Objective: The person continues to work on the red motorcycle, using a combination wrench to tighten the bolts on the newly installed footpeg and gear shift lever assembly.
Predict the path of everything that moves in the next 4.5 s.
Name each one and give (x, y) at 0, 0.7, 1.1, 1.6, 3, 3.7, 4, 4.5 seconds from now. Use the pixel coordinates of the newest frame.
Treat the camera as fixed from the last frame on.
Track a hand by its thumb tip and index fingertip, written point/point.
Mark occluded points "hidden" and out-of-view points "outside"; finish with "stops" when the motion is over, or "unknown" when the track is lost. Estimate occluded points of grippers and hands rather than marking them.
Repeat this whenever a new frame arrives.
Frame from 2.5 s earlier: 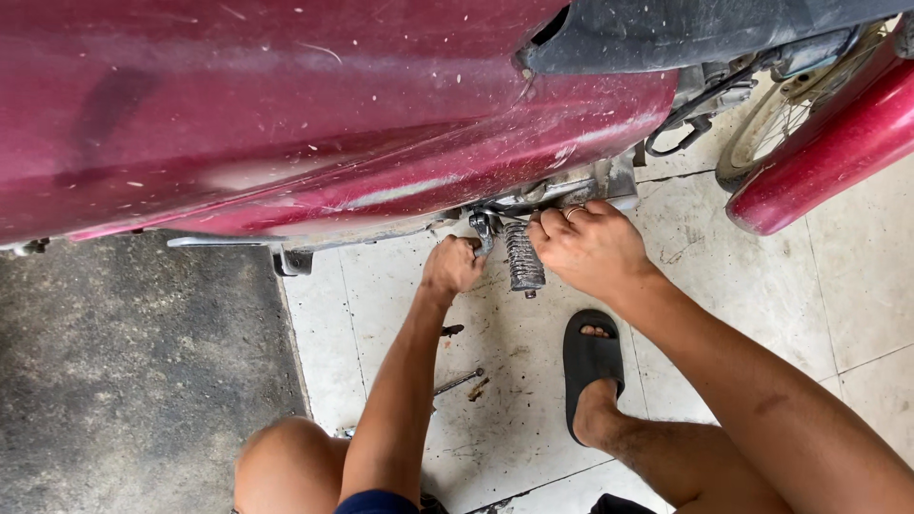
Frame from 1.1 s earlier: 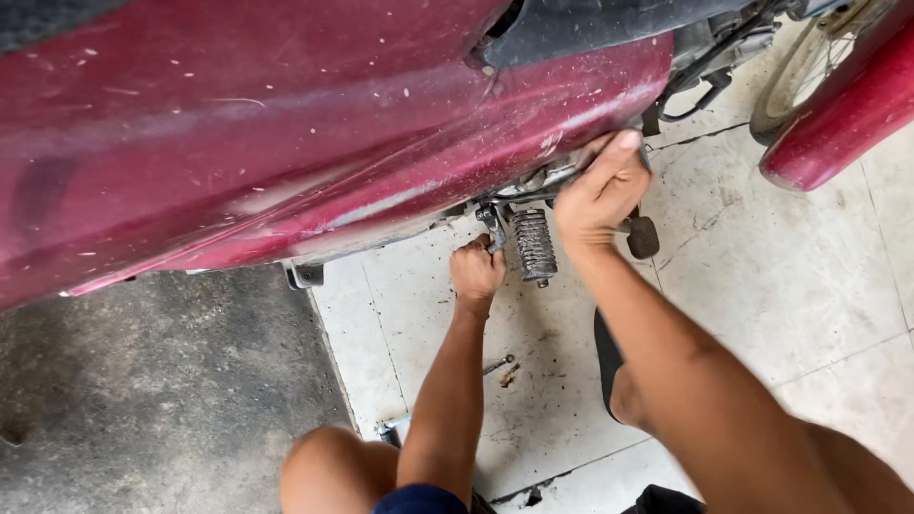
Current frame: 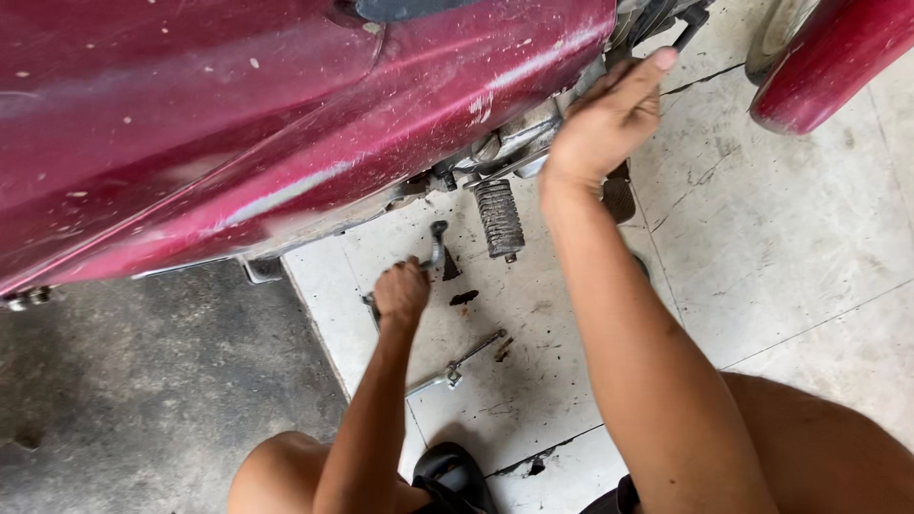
old worn kick-start lever: (426, 266) (322, 273) stops
shiny kick-start lever with black rubber grip: (426, 384) (445, 364) (416, 296) (406, 283) (409, 287) (418, 283) (414, 287) (409, 291)
long combination wrench: hidden (451, 312) (475, 344) (464, 344) hidden (432, 310) (450, 304) (430, 304)
left hand: (423, 278)/(414, 284) (427, 382)/(426, 382) (412, 327)/(409, 317) (410, 319)/(414, 312) (410, 317)/(413, 318) (423, 310)/(424, 318) (421, 318)/(426, 325) (419, 322)/(420, 330)
right hand: (663, 72)/(609, 118) (431, 318)/(442, 331) (465, 269)/(453, 279) (470, 254)/(444, 273) (453, 268)/(444, 285) (464, 256)/(442, 274) (470, 268)/(445, 296) (444, 261)/(425, 291)

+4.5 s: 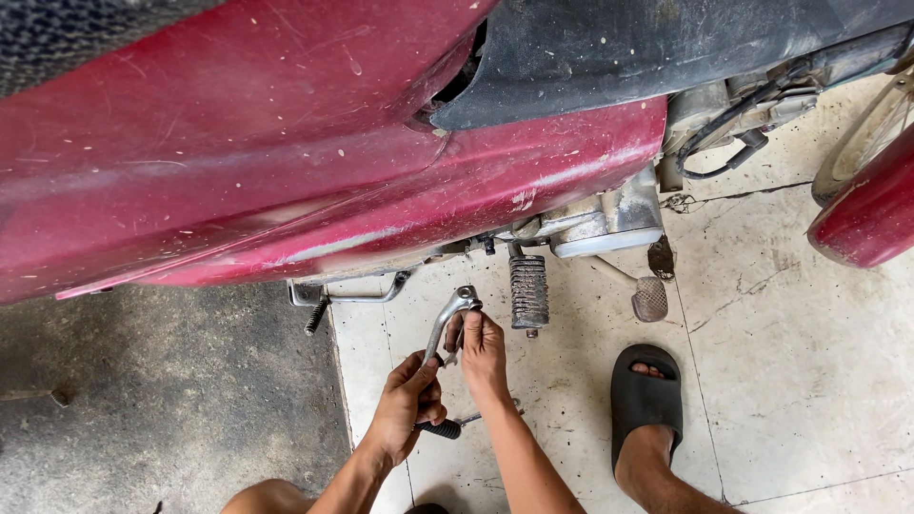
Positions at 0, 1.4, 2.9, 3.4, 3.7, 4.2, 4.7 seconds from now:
shiny kick-start lever with black rubber grip: (436, 336) (448, 330) (435, 330) (436, 330) (434, 330) (436, 328) (460, 325)
long combination wrench: (453, 353) hidden (479, 376) (480, 376) (482, 378) (485, 373) (479, 362)
left hand: (439, 368)/(438, 376) (445, 351)/(441, 366) (443, 358)/(440, 360) (444, 358)/(440, 360) (443, 357)/(439, 359) (443, 355)/(439, 357) (457, 356)/(469, 351)
right hand: (476, 314)/(452, 339) (500, 308)/(473, 326) (496, 307)/(488, 317) (500, 306)/(485, 319) (493, 308)/(481, 322) (508, 299)/(484, 316) (500, 308)/(489, 316)

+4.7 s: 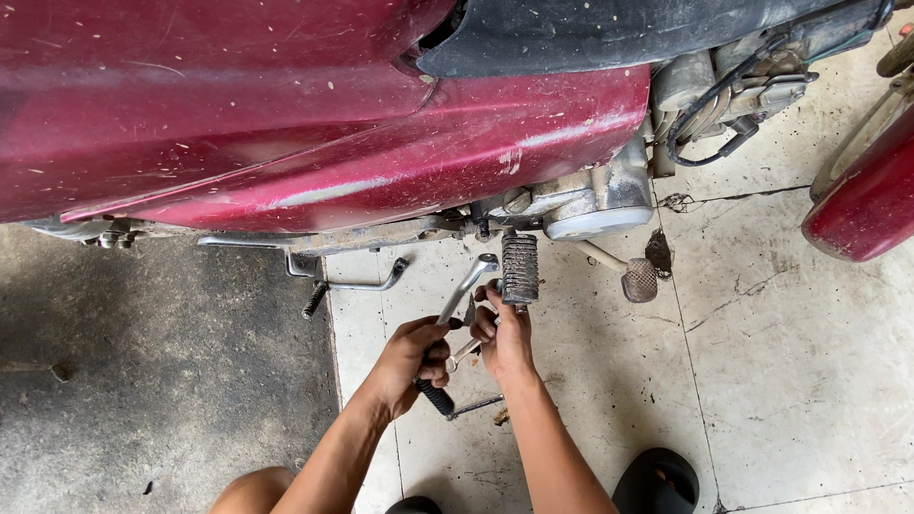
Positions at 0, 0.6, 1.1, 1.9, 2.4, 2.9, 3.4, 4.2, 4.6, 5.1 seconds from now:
shiny kick-start lever with black rubber grip: (451, 306) (458, 290) (459, 277) (464, 267) (467, 268) (467, 269) (470, 265) (446, 268) (433, 271) (467, 253)
long combination wrench: (470, 346) hidden hidden hidden hidden hidden hidden (479, 327) (491, 328) hidden
left hand: (447, 335)/(460, 333) (452, 318)/(466, 311) (447, 291)/(460, 299) (466, 293)/(466, 294) (467, 291)/(466, 299) (464, 298)/(464, 307) (477, 289)/(474, 300) (413, 289)/(429, 302) (413, 293)/(428, 278) (475, 279)/(480, 301)
right hand: (493, 293)/(482, 301) (491, 257)/(472, 280) (484, 250)/(466, 281) (492, 251)/(486, 269) (487, 257)/(492, 272) (486, 257)/(491, 271) (483, 254)/(492, 266) (469, 286)/(480, 290) (483, 331)/(486, 323) (489, 331)/(484, 314)

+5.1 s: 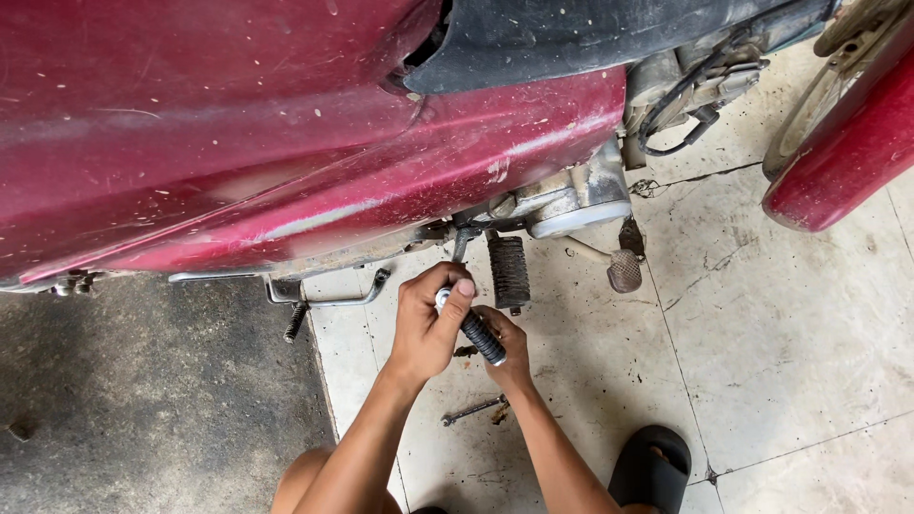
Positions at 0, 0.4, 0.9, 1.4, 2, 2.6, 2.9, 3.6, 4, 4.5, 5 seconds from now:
shiny kick-start lever with black rubber grip: (457, 260) (474, 280) (456, 273) (451, 271) (428, 281) (438, 271) (438, 272) (447, 267) (392, 288) (376, 289) (391, 284)
left hand: (469, 285)/(474, 306) (482, 302)/(485, 335) (443, 299)/(442, 326) (435, 285)/(444, 310) (393, 301)/(399, 279) (410, 317)/(413, 300) (417, 345)/(418, 283) (437, 323)/(424, 289) (448, 258)/(445, 250) (451, 243)/(453, 241) (468, 240)/(452, 237)
right hand: (479, 331)/(472, 315) (465, 297)/(460, 283) (475, 257)/(471, 258) (472, 245)/(469, 251) (504, 280)/(500, 267) (494, 254)/(488, 234) (493, 247)/(490, 235) (489, 271)/(487, 247) (478, 292)/(476, 295) (446, 244)/(433, 249) (483, 254)/(468, 258)

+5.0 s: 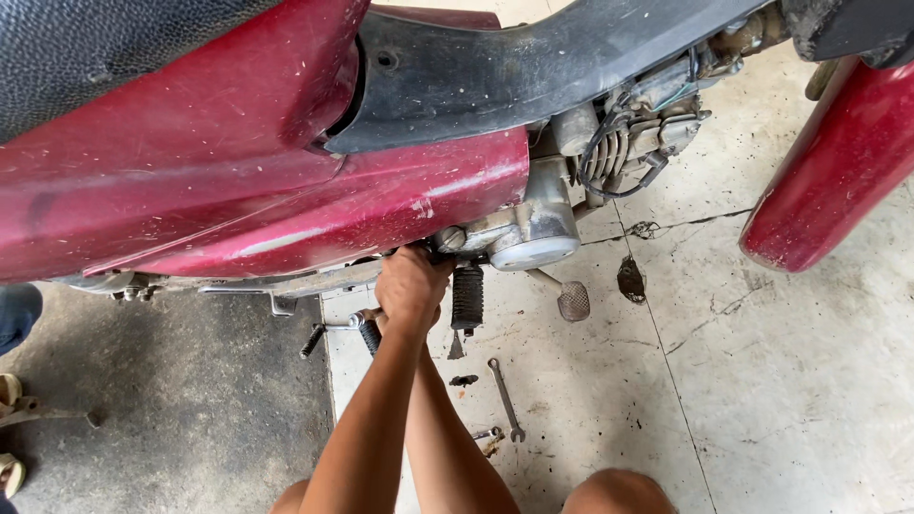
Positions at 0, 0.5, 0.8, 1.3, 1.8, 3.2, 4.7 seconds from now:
shiny kick-start lever with black rubber grip: (371, 314) (372, 326) (362, 323) (415, 301) (420, 299) (407, 307) (368, 320)
left hand: (441, 278)/(430, 276) (438, 278)/(427, 281) (424, 293)/(418, 292) (365, 297)/(401, 331) (404, 300)/(430, 326) (384, 319)/(401, 321) (449, 281)/(440, 286)
right hand: (474, 293)/(460, 296) (442, 291)/(427, 295) (442, 290)/(425, 295) (532, 307)/(513, 308) (467, 285)/(466, 276) (377, 392)/(378, 392) (418, 396)/(425, 384)

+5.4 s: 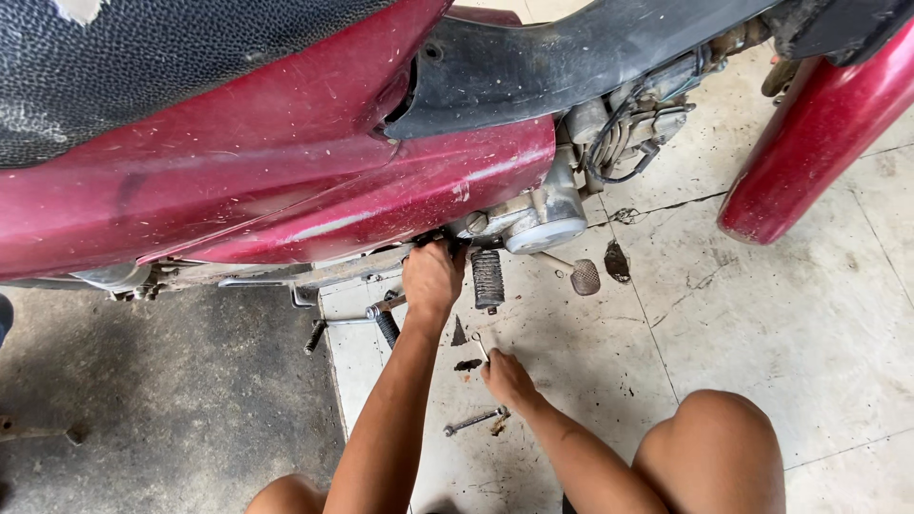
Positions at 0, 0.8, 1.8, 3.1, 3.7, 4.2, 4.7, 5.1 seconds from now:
long combination wrench: (486, 357) (473, 344) (476, 356) (450, 309) (456, 314) (473, 325) stops
right hand: (487, 373)/(490, 374) (490, 357)/(496, 361) (492, 364)/(494, 367) (432, 317)/(437, 315) (452, 327)/(453, 326) (484, 359)/(482, 366) stops

